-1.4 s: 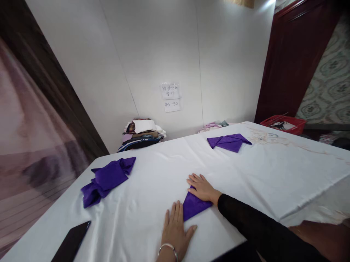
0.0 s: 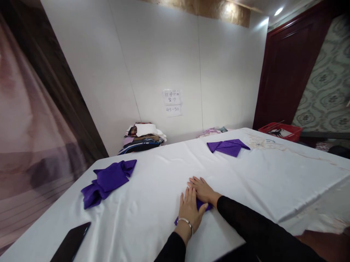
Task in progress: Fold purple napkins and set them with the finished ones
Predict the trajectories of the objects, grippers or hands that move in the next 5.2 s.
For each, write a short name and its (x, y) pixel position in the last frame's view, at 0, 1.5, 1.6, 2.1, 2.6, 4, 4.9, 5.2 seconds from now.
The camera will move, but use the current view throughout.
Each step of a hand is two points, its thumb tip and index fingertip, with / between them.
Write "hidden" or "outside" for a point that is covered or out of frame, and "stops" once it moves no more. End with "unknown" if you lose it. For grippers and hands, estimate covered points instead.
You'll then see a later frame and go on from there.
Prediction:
left hand: (205, 205)/(194, 189) (200, 220)/(188, 202) (198, 225)/(185, 207) (201, 210)/(188, 193) (198, 219)/(188, 201) (195, 231)/(183, 210) (197, 219)/(187, 202) (196, 224)/(185, 206)
right hand: (192, 191)/(187, 183) (187, 187)/(187, 178) (187, 186)/(187, 178) (188, 186)/(187, 178) (188, 186)/(187, 178) (188, 186)/(187, 179) (188, 183)/(187, 176) unknown

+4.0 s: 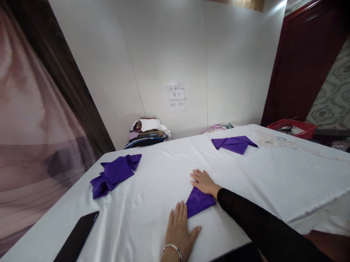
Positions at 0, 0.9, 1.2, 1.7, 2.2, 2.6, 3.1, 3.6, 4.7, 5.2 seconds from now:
purple napkin: (199, 202) (200, 197) (199, 198) (202, 195) (202, 196) (202, 198) (201, 197) (205, 196) (229, 150) (231, 150)
left hand: (198, 226)/(186, 205) (200, 214)/(190, 197) (199, 219)/(188, 201) (206, 205)/(196, 189) unknown

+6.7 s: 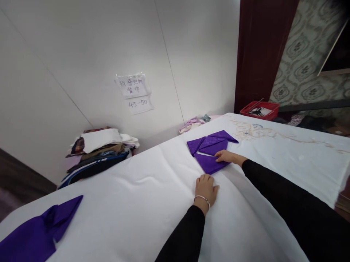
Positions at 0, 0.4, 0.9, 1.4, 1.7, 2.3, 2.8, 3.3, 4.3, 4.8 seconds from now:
left hand: (218, 186)/(215, 181) (208, 184)/(209, 184) (204, 189)/(206, 186) (204, 189)/(206, 186) (204, 189)/(206, 186) (204, 191)/(207, 187) stops
right hand: (216, 161)/(213, 159) (217, 161)/(214, 159) (216, 160)/(213, 158) (215, 152)/(211, 150) (213, 154)/(213, 146) (206, 144)/(207, 139) (205, 143)/(209, 139) (206, 144)/(209, 139) (215, 136)/(218, 132) (217, 138)/(219, 136)

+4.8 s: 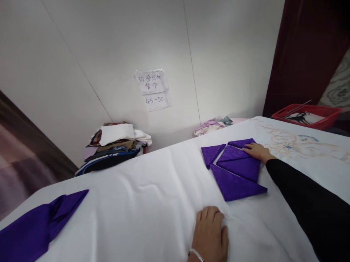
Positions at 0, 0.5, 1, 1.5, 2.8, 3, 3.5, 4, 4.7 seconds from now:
purple napkin: (23, 233) (23, 233) (23, 233) (23, 233) (23, 233) (23, 233) (27, 245) (10, 258) outside

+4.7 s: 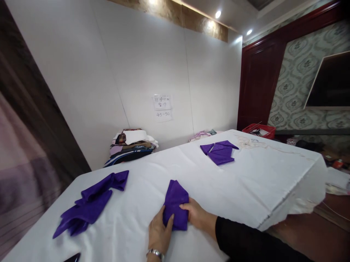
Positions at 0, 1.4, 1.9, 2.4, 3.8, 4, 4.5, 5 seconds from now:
purple napkin: (176, 205) (181, 215) (185, 212) (183, 216) (173, 220) (174, 223) (189, 218) (193, 215)
left hand: (169, 215)/(165, 206) (167, 217)/(167, 209) (167, 224)/(165, 220) (181, 230)/(176, 220) (120, 239)/(120, 247) (111, 245)/(114, 249) (136, 213)/(136, 209) (137, 204)/(138, 198)
right hand: (179, 208)/(176, 199) (200, 214)/(191, 204) (201, 198)/(199, 186) (201, 194)/(199, 186) (205, 193)/(202, 184) (207, 192)/(204, 183) (215, 184)/(212, 179) (206, 185)/(204, 185)

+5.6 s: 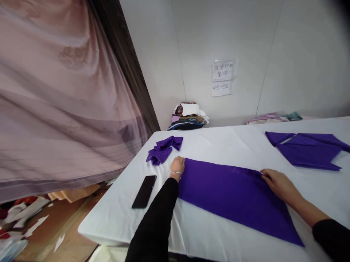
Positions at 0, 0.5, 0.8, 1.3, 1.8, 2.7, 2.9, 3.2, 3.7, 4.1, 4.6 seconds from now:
purple napkin: (230, 194) (231, 195) (227, 193) (228, 192) (225, 167) (228, 173) (230, 187) (235, 202) (230, 179) stops
left hand: (184, 160)/(186, 161) (208, 166)/(212, 161) (215, 167)/(218, 167) (194, 169)/(199, 169) (185, 141)/(186, 140) (178, 194)/(181, 190) (177, 212)/(180, 210) (177, 218)/(178, 226) (188, 162)/(189, 163) (189, 157)/(189, 161) (188, 158)/(187, 158)
right hand: (263, 176)/(261, 177) (266, 187)/(264, 189) (272, 193)/(270, 195) (276, 205)/(267, 194) (266, 144)/(265, 144) (302, 205)/(292, 200) (324, 236)/(316, 235) (339, 239)/(336, 241) (267, 162)/(268, 163) (259, 156)/(263, 160) (256, 155)/(258, 158)

